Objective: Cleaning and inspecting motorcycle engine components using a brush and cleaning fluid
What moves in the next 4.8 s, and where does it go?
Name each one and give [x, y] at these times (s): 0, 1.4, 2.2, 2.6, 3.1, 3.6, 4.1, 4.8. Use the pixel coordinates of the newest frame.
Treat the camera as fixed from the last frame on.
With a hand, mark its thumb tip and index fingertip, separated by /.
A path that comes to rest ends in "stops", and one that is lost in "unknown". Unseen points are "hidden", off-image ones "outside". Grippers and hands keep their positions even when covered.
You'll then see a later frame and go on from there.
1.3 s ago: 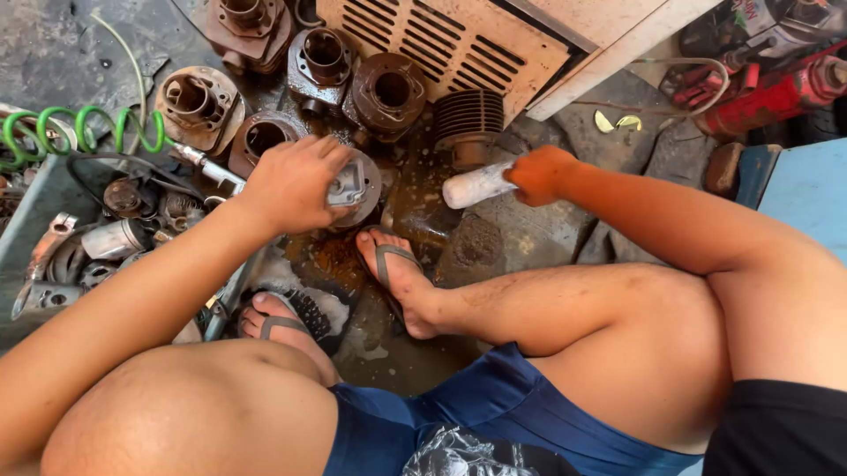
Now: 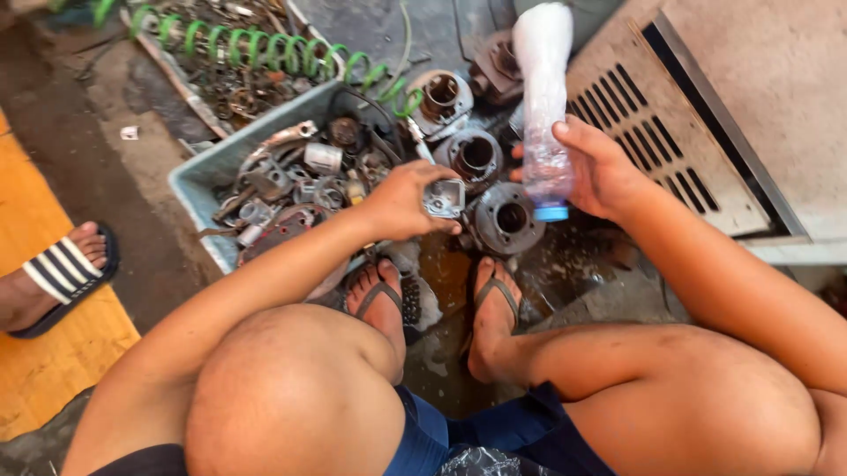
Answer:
clear plastic bottle with blue cap: [545, 112] [537, 79] [626, 200] [565, 219] [574, 216] hidden hidden hidden
small metal carburetor float bowl: [443, 198] [451, 197] [434, 196] [439, 211] [400, 176] [370, 155] [375, 162] [449, 209]
yellow paintbrush with black handle tip: [355, 190] [355, 190] [355, 190] [355, 190] [355, 190] [355, 190] [400, 187] [513, 178]
left hand: [455, 233]/[456, 180] [471, 224]/[456, 171] [453, 222]/[440, 181] [448, 238]/[446, 193] [414, 199]/[397, 161] [392, 182]/[372, 139] [387, 192]/[386, 136] [456, 231]/[458, 191]
right hand: [555, 127]/[538, 129] [496, 117]/[536, 83] [636, 217]/[626, 177] [584, 228]/[569, 201] [551, 213]/[560, 174] [421, 242]/[385, 237] [356, 201]/[338, 192] [506, 195]/[497, 194]

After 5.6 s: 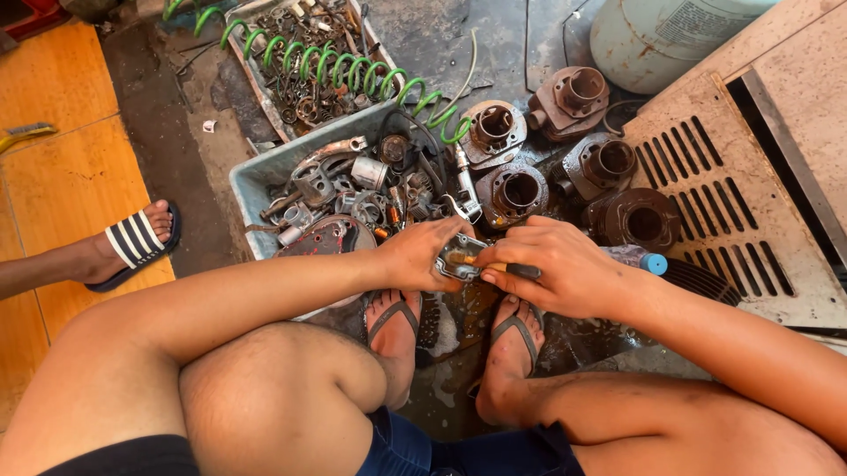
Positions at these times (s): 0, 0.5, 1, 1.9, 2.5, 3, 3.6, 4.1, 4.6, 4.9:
small metal carburetor float bowl: [462, 258] [460, 258] [461, 253] [459, 255] [458, 252] [453, 242] [457, 253] stops
left hand: [460, 286]/[475, 238] [455, 282]/[470, 236] [459, 279]/[474, 231] [457, 278]/[473, 230] [453, 278]/[469, 227] [451, 269]/[465, 218] [458, 279]/[471, 234] stops
right hand: [485, 274]/[489, 270] [487, 280]/[496, 276] [483, 275]/[492, 274] [491, 273]/[488, 270] [490, 281]/[494, 276] [483, 272]/[490, 271] [488, 265]/[483, 262] [493, 258]/[487, 259] [491, 268]/[489, 269] [483, 281]/[481, 278]

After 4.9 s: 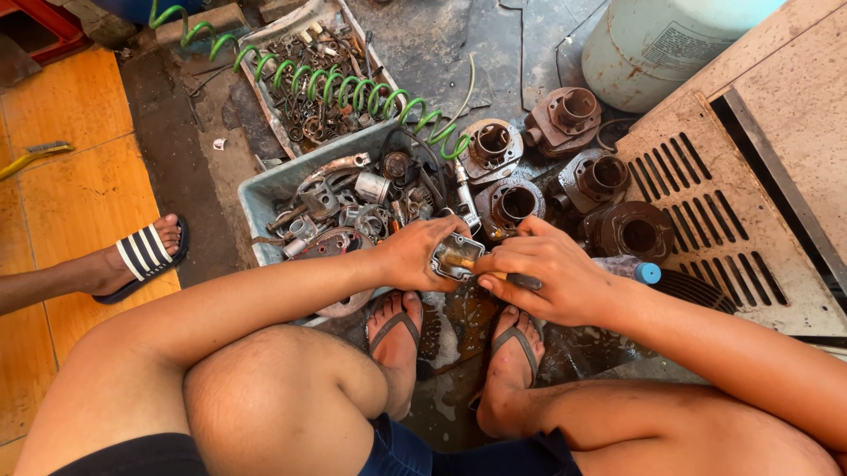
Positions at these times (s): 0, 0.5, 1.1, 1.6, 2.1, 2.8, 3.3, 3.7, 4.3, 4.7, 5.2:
small metal carburetor float bowl: [458, 257] [455, 254] [457, 241] [453, 238] [454, 239] [459, 242] [458, 244] [457, 249] [458, 254] stops
yellow paintbrush with black handle tip: [491, 270] [494, 262] [502, 248] [491, 255] [501, 264] [505, 261] [501, 260] [497, 263] [499, 264] [495, 257] [500, 263]
left hand: [458, 283]/[473, 237] [451, 279]/[469, 234] [459, 264]/[466, 218] [465, 261]/[460, 218] [464, 265]/[459, 222] [464, 265]/[462, 222] [458, 270]/[460, 226] [460, 271]/[461, 228] [464, 278]/[463, 236] [462, 277]/[463, 235] [464, 284]/[466, 241]
right hand: [482, 280]/[480, 278] [487, 271]/[485, 267] [496, 252]/[491, 251] [489, 266]/[487, 261] [495, 271]/[490, 269] [497, 266]/[491, 267] [491, 268]/[490, 262] [489, 270]/[495, 267] [489, 270]/[497, 270] [489, 266]/[491, 266] [488, 266]/[485, 267]

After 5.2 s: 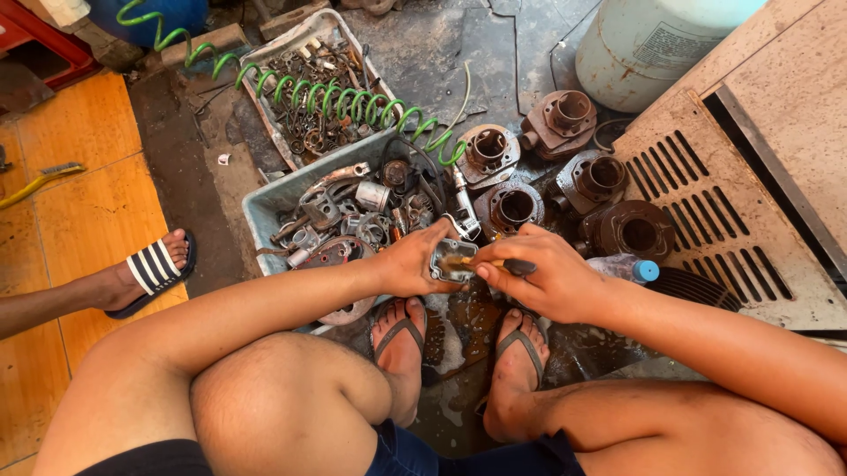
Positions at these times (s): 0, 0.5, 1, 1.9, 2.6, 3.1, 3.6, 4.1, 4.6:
yellow paintbrush with black handle tip: [490, 264] [493, 274] [511, 242] [496, 259] [497, 262] [500, 253] [496, 259] [504, 254] [497, 262]
left hand: [459, 287]/[459, 245] [463, 285]/[456, 242] [471, 292]/[465, 247] [460, 292]/[455, 254] [461, 291]/[454, 253] [461, 283]/[454, 244] [458, 265]/[455, 223] [456, 272]/[457, 231] [454, 269]/[456, 232]
right hand: [478, 267]/[476, 269] [483, 283]/[484, 282] [513, 240]/[503, 245] [487, 264]/[488, 263] [490, 262]/[496, 263] [494, 259]/[489, 258] [487, 261]/[487, 261] [497, 248]/[490, 256] [487, 268]/[484, 267]

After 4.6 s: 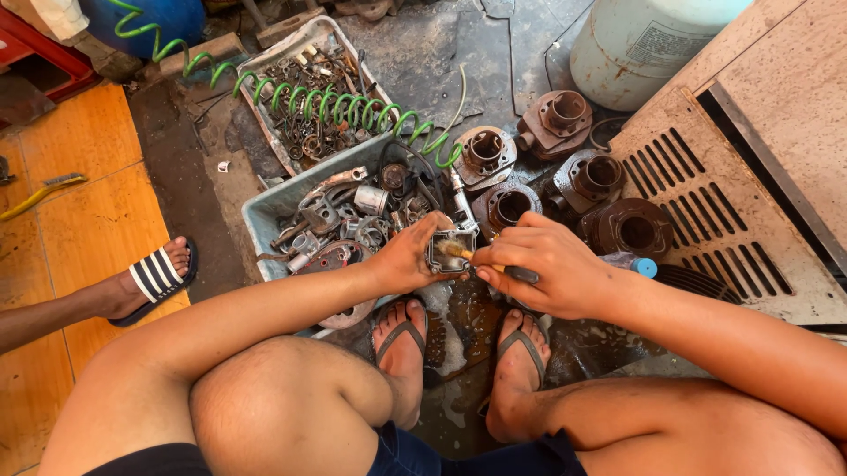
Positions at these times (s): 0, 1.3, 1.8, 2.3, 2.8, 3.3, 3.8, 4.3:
small metal carburetor float bowl: [451, 251] [343, 251] [397, 288] [470, 249] [483, 246] [473, 249] [466, 252] [466, 258]
yellow paintbrush with black handle tip: [490, 262] [354, 252] [407, 298] [511, 251] [498, 238] [478, 251] [491, 247] [485, 260]
left hand: [450, 270]/[451, 233] [360, 292]/[331, 230] [417, 303]/[387, 273] [492, 261]/[471, 227] [507, 249]/[480, 228] [491, 258]/[468, 231] [485, 261]/[457, 236] [487, 263]/[458, 241]
right hand: [480, 268]/[478, 267] [337, 272]/[337, 262] [407, 307]/[399, 303] [508, 254]/[500, 252] [491, 236]/[490, 242] [471, 256]/[473, 259] [485, 247]/[484, 253] [471, 261]/[478, 267]

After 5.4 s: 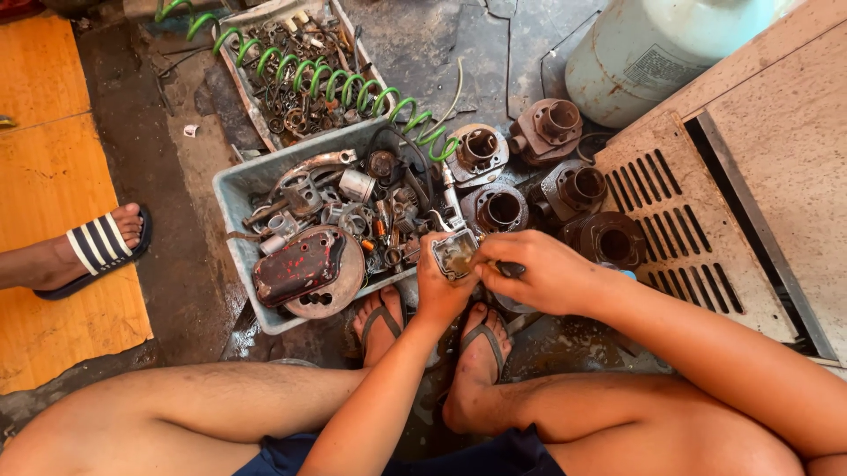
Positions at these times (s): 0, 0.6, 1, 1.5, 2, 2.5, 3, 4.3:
small metal carburetor float bowl: [455, 255] [456, 254] [457, 253] [462, 259] [507, 266] [553, 279] [524, 215] [543, 283]
yellow paintbrush with black handle tip: [487, 264] [482, 265] [488, 262] [495, 258] [562, 291] [610, 299] [617, 242] [637, 285]
left hand: [474, 265]/[448, 238] [474, 263]/[452, 239] [475, 264]/[449, 236] [481, 262]/[456, 241] [530, 277]/[506, 244] [593, 311]/[566, 250] [539, 262]/[535, 197] [536, 320]/[553, 274]
right hand: [475, 271]/[482, 270] [481, 274]/[483, 278] [485, 268]/[496, 266] [485, 260]/[493, 258] [544, 295]/[547, 286] [581, 311]/[614, 301] [609, 233]/[626, 236] [619, 281]/[605, 287]

